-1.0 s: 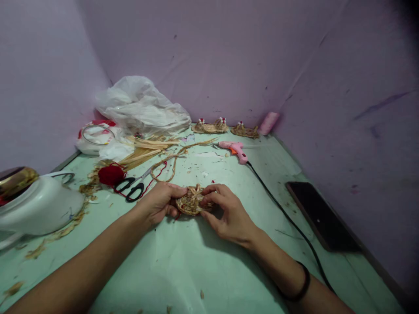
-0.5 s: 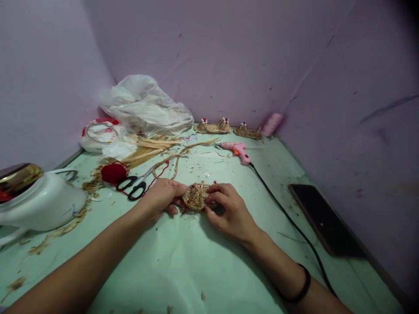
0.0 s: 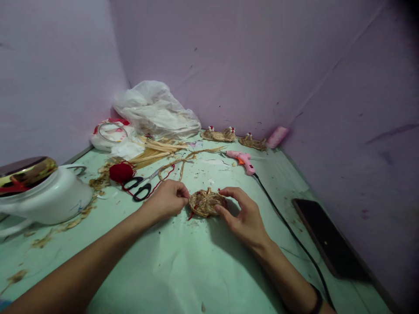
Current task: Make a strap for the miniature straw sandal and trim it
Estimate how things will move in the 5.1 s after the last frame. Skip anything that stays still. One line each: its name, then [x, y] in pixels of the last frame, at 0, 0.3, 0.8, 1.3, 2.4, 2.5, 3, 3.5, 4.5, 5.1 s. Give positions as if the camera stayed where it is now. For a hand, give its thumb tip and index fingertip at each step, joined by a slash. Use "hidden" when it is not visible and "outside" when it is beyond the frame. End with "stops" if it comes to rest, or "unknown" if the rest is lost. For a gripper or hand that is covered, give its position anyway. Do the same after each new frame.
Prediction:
miniature woven straw sandal: [207, 204] [208, 205] [212, 216] [217, 214] [218, 213] [218, 213] [216, 213] [210, 214] [213, 213] [212, 206]
left hand: [186, 203]/[188, 203] [190, 206]/[190, 207] [201, 195]/[195, 193] [204, 201]/[201, 192] [203, 196]/[203, 194] [203, 197]/[203, 194] [205, 194]/[204, 192] [206, 191]/[199, 193] [208, 193]/[200, 196] [202, 190]/[198, 192]
right hand: [219, 206]/[221, 195] [208, 220]/[213, 186] [213, 217]/[209, 202] [216, 207]/[207, 198] [217, 206]/[215, 196] [217, 206]/[215, 196] [216, 207]/[216, 197] [218, 208]/[226, 188] [225, 203]/[215, 193] [224, 204]/[221, 195]

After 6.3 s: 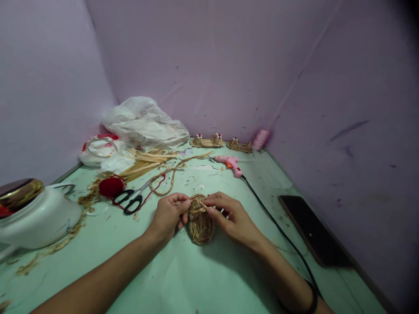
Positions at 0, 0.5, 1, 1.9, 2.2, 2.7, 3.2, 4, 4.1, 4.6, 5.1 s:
miniature woven straw sandal: [200, 220] [201, 220] [200, 221] [200, 221] [202, 221] [202, 223] [203, 220] [198, 217] [198, 216] [203, 213] [203, 210]
left hand: [193, 200]/[188, 202] [193, 200]/[191, 203] [194, 201]/[191, 203] [192, 202]/[191, 203] [196, 209]/[196, 205] [198, 204]/[202, 201] [198, 205]/[204, 201] [188, 206]/[195, 202] [187, 206]/[193, 202] [184, 204]/[190, 197] [191, 198]/[190, 193]
right hand: [208, 209]/[199, 207] [206, 208]/[201, 209] [206, 210]/[209, 210] [206, 206]/[203, 210] [206, 201]/[201, 204] [205, 206]/[203, 203] [217, 202]/[213, 203] [206, 221]/[209, 212] [205, 220]/[211, 210] [208, 213]/[215, 202] [207, 207]/[215, 200]

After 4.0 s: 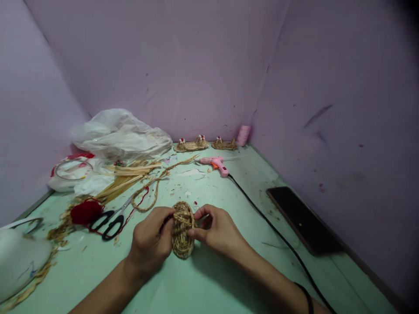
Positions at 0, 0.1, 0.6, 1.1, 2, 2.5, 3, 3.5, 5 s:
miniature woven straw sandal: [183, 230] [182, 229] [187, 226] [187, 222] [182, 222] [184, 222] [186, 220] [189, 225] [192, 227]
left hand: [170, 221]/[177, 215] [169, 221]/[175, 215] [165, 219]/[170, 210] [172, 211]/[174, 205] [167, 210]/[170, 211] [177, 227]/[180, 208] [175, 228]/[180, 209] [174, 212]/[170, 218] [179, 243]/[191, 222]
right hand: [193, 233]/[195, 222] [191, 232]/[197, 220] [192, 224]/[200, 211] [189, 219]/[200, 209] [188, 215]/[192, 214] [191, 214]/[194, 213] [181, 237]/[189, 200] [186, 223]/[191, 204] [192, 231]/[187, 207]

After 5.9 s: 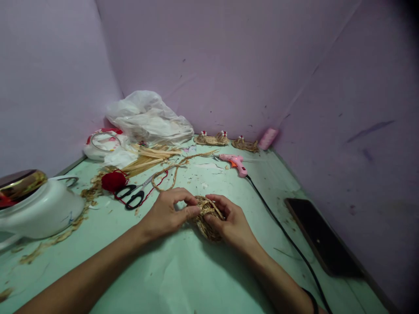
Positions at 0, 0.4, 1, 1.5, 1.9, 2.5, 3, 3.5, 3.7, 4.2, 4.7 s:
miniature woven straw sandal: [208, 218] [207, 219] [205, 222] [200, 236] [199, 235] [200, 233] [201, 234] [201, 233] [200, 234] [207, 233] [205, 216]
left hand: [199, 208]/[198, 209] [200, 214]/[197, 221] [197, 213]/[195, 218] [204, 215]/[202, 221] [198, 211]/[201, 211] [186, 212]/[194, 205] [183, 220]/[194, 219] [181, 215]/[192, 215] [193, 213]/[202, 204] [203, 214]/[205, 213] [196, 210]/[197, 206]
right hand: [206, 217]/[205, 200] [205, 220]/[203, 202] [203, 218]/[203, 201] [207, 219]/[203, 211] [210, 216]/[205, 211] [211, 218]/[205, 218] [212, 219]/[208, 216] [211, 218]/[207, 216] [211, 216]/[206, 216] [226, 223]/[221, 221] [212, 227]/[217, 211]

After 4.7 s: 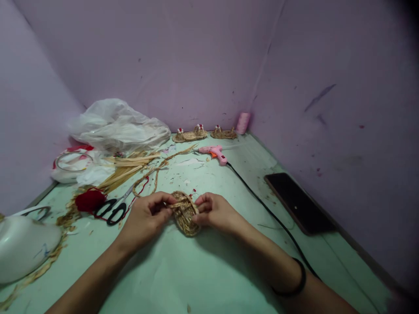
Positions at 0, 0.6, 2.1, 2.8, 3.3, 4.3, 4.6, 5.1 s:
left hand: [174, 210]/[175, 206] [170, 204]/[170, 202] [179, 206]/[179, 203] [161, 214]/[172, 207] [170, 216]/[177, 209] [174, 217]/[185, 211] [173, 214]/[183, 210] [172, 215]/[179, 201]
right hand: [194, 222]/[198, 206] [188, 223]/[186, 206] [186, 204]/[187, 205] [190, 203]/[194, 207] [189, 204]/[195, 207] [188, 203]/[194, 206] [189, 203]/[196, 208] [192, 207]/[195, 205]

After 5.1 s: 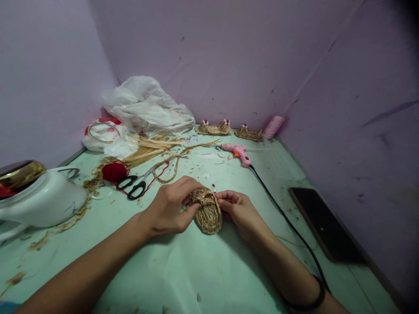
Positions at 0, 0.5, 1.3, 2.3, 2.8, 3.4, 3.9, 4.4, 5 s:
miniature woven straw sandal: [207, 211] [205, 204] [201, 204] [202, 197] [197, 194] [193, 186] [190, 181] stops
pink hot glue gun: [237, 151] [237, 151] [237, 151] [237, 151] [235, 148] [256, 127] [236, 174] [232, 183] [231, 185]
left hand: [194, 204]/[203, 191] [199, 200]/[196, 189] [190, 182]/[187, 178] [194, 195]/[191, 197] [189, 192]/[188, 195] [187, 185]/[180, 188] [184, 180]/[180, 183] [187, 182]/[183, 185] [187, 182]/[184, 185]
right hand: [214, 201]/[216, 199] [215, 199]/[224, 195] [211, 201]/[215, 187] [252, 165]/[257, 165] [239, 153]/[241, 154] [255, 147]/[248, 150] [240, 191]/[231, 189] [235, 199]/[235, 205] [234, 201]/[233, 205]

